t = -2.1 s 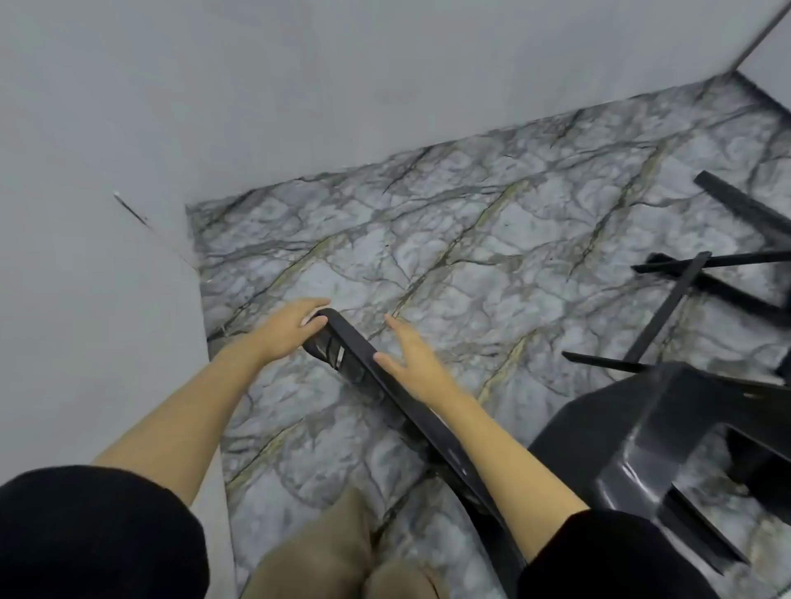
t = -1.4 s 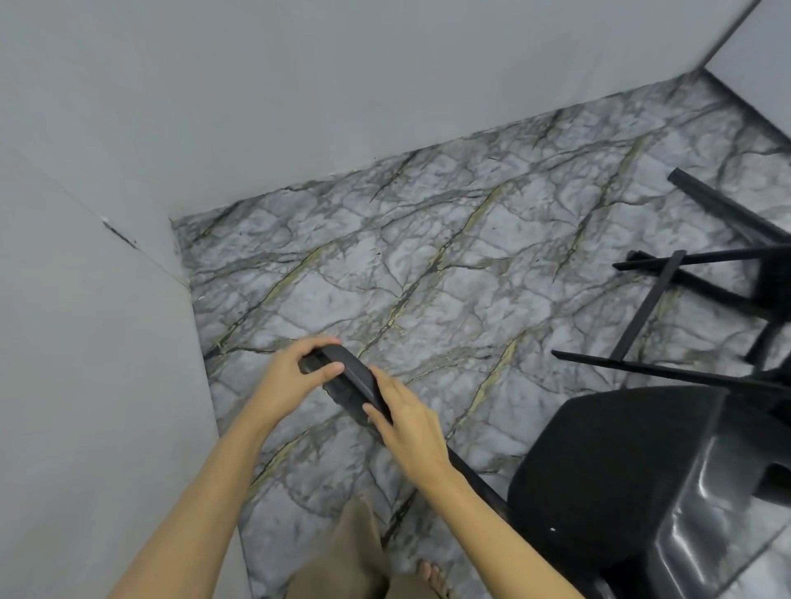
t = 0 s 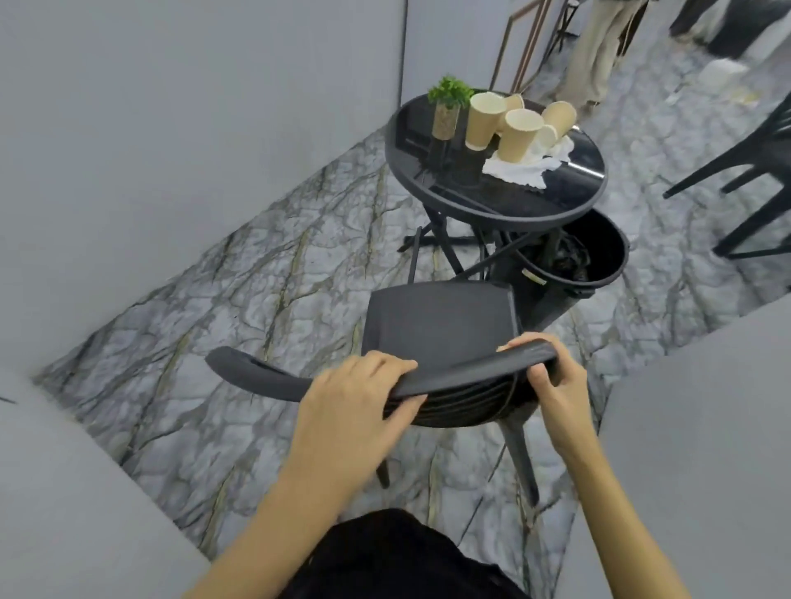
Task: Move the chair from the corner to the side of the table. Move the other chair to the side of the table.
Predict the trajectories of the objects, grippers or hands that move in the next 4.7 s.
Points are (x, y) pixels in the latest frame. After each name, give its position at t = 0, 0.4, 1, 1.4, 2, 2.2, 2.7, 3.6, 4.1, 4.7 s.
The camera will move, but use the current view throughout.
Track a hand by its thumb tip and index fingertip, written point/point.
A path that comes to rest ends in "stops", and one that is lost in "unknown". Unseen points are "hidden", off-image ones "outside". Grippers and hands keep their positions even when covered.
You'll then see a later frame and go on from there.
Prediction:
black plastic chair: (439, 364) (500, 394) (522, 372) (504, 346) (476, 373) (478, 376) (423, 355) hidden hidden hidden
left hand: (423, 398)/(417, 371) (400, 383)/(404, 364) (403, 301)/(410, 309) (395, 283)/(395, 287) (371, 329)/(374, 330) (367, 327)/(380, 330) (302, 283)/(290, 268) (257, 131)/(256, 131) (299, 57)/(299, 61) (363, 11)/(365, 20)
right hand: (539, 361)/(515, 351) (708, 396)/(660, 380) (739, 372)/(696, 363) (703, 334)/(667, 330) (656, 382)/(627, 365) (647, 376)/(622, 352) (372, 284)/(373, 258) (298, 137)/(315, 134) (333, 72)/(347, 71) (386, 33)/(399, 37)

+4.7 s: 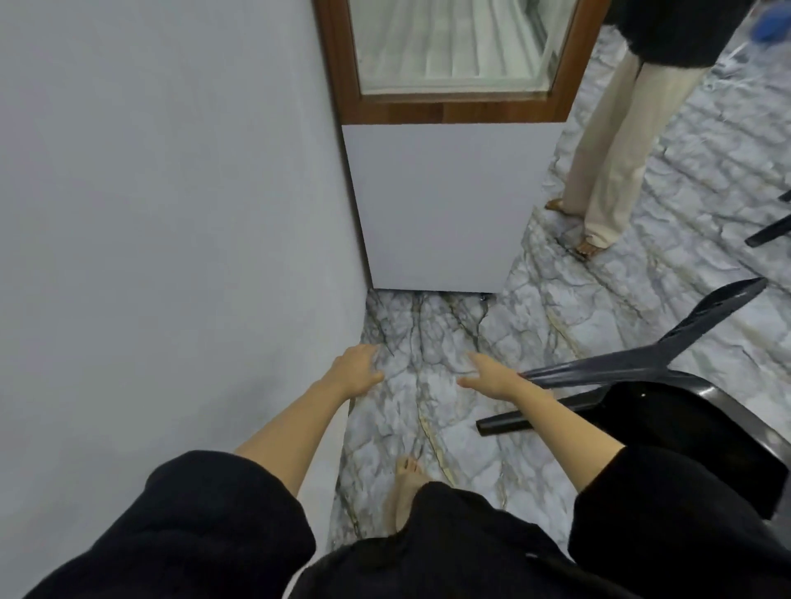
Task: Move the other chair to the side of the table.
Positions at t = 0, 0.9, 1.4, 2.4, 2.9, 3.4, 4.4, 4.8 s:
black plastic chair: (667, 395) (667, 395) (667, 395) (684, 398) (671, 392) (751, 328) (749, 341) (680, 334)
left hand: (392, 374)/(382, 358) (562, 195)/(575, 190) (693, 192)/(708, 193) (771, 272)/(784, 281) (759, 276)/(763, 282) outside outside outside
right hand: (457, 378)/(470, 350) (598, 223)/(623, 229) (723, 220)/(749, 236) (751, 280)/(766, 297) (754, 273)/(757, 281) outside outside outside

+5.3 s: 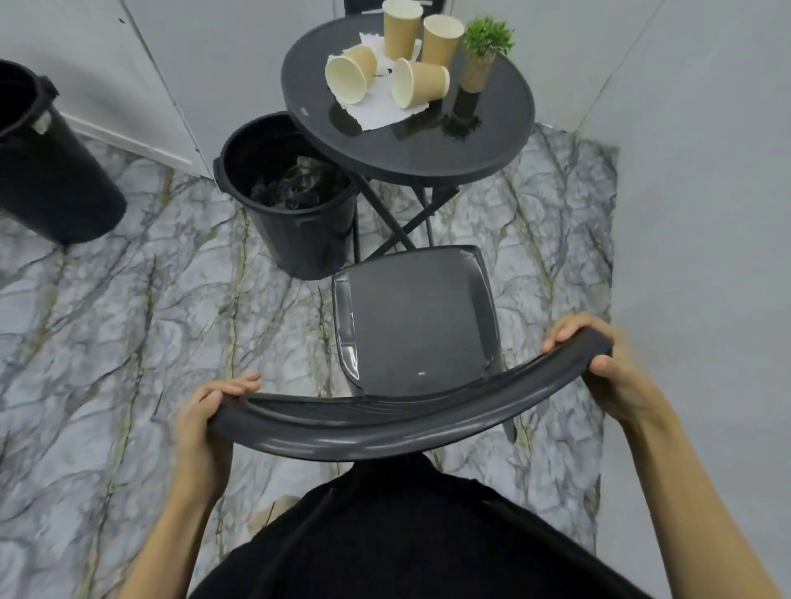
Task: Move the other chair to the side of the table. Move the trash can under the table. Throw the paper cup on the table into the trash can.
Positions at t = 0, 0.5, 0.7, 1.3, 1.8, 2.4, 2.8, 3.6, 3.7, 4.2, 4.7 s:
black plastic chair: (414, 377) (429, 324) (421, 306) (417, 323) (387, 337) stops
brown paper cup: (402, 28) (402, 28) (402, 28) (402, 28) (402, 28) (402, 28) (402, 28) (402, 28) (402, 28) (402, 28) (417, 52)
left hand: (231, 384)/(255, 391) (284, 274)/(302, 282) (283, 253)/(301, 260) (324, 266)/(336, 274) (278, 262)/(292, 253) (119, 219)/(116, 205) (101, 143)/(105, 129) (205, 9)/(228, 8) (225, 6)/(250, 8) (303, 19)/(328, 26) outside/(399, 1)
right hand: (597, 358)/(562, 340) (659, 270)/(622, 268) (650, 241)/(618, 242) (619, 297)/(591, 294) (541, 270)/(500, 266) (178, 205)/(202, 192) (150, 133)/(176, 123) (220, 22)/(251, 28) (234, 19)/(265, 27) (292, 45)/(318, 54) (334, 64)/(352, 76)

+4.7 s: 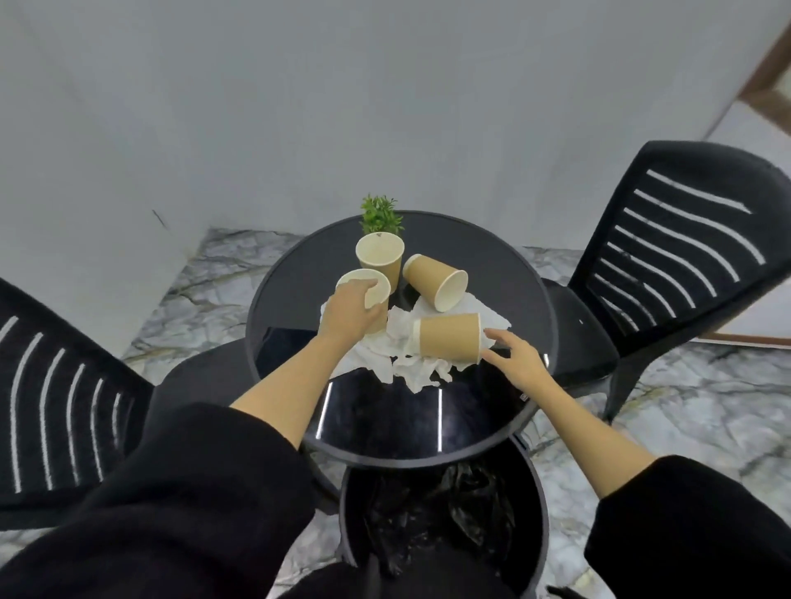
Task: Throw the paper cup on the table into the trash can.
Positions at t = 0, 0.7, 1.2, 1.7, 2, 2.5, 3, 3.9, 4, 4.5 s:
brown paper cup: (365, 298) (398, 300) (511, 365) (459, 434) (417, 545) stops
brown paper cup: (449, 337) (457, 330) (581, 403) (517, 448) (452, 538) stops
brown paper cup: (381, 257) (381, 257) (381, 257) (381, 257) (381, 257) (381, 257) (383, 261) (420, 282) (424, 295) (446, 368)
brown paper cup: (435, 282) (435, 282) (435, 282) (435, 282) (435, 282) (435, 282) (437, 281) (483, 279) (490, 291) (515, 370)
small crumpled tissue: (393, 333) (389, 371) (493, 429) (475, 522) stops
left hand: (378, 303)/(375, 283) (390, 317)/(397, 324) (543, 444)/(543, 443) (506, 561)/(515, 546) (477, 541)/(482, 502) (411, 379)/(417, 354) (363, 275)/(370, 258) (406, 278)/(415, 275) (414, 297)/(423, 293) (465, 426)/(473, 418)
right hand: (481, 352)/(484, 331) (477, 351)/(471, 345) (638, 472)/(624, 461) (584, 546)/(564, 532) (538, 523)/(520, 500) (480, 385)/(470, 366) (440, 307)/(444, 295) (493, 288)/(488, 287) (507, 306)/(499, 306) (577, 440)/(568, 442)

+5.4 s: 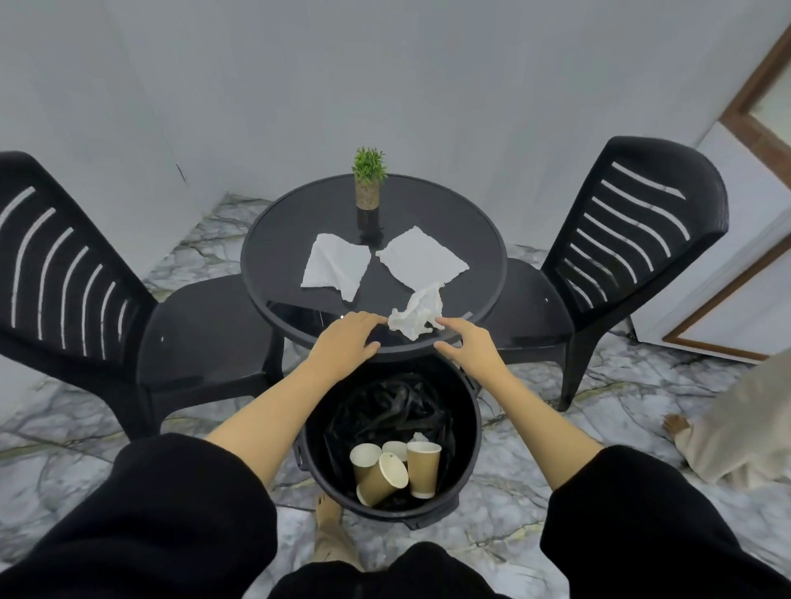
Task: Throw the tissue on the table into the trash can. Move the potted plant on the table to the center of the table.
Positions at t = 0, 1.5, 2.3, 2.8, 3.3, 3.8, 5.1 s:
flat white tissue: (335, 264) (354, 278) (396, 400) (388, 418) (385, 414) (352, 399) hidden
flat white tissue: (421, 258) (418, 272) (458, 369) (444, 396) (394, 375) (390, 378) hidden
crumpled white tissue: (417, 314) (410, 322) (479, 429) (457, 441) hidden hidden hidden
left hand: (379, 339)/(385, 313) (349, 291)/(356, 292) (394, 409)/(401, 406) (382, 417)/(389, 405) (377, 403)/(385, 385) (368, 338)/(376, 318) (344, 287)/(341, 275)
right hand: (436, 344)/(436, 319) (430, 301)/(419, 303) (478, 404)/(464, 406) (441, 408)/(433, 409) (421, 392)/(415, 384) (404, 328)/(399, 319) (358, 210)/(383, 192)

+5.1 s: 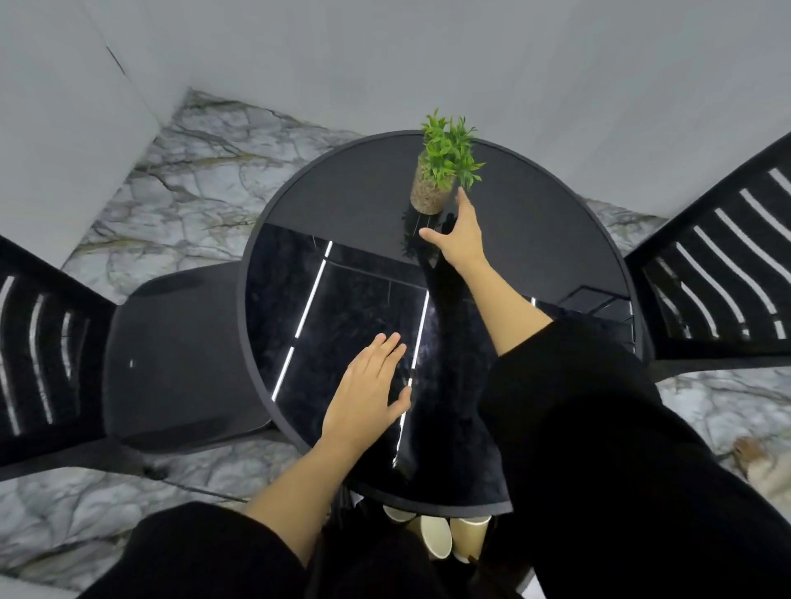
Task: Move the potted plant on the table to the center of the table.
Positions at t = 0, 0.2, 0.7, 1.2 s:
small potted plant: (441, 167) (441, 166) (471, 222) (476, 300)
right hand: (420, 227)/(459, 191) (420, 201)/(451, 174) (448, 260)/(475, 223) (449, 334)/(477, 291)

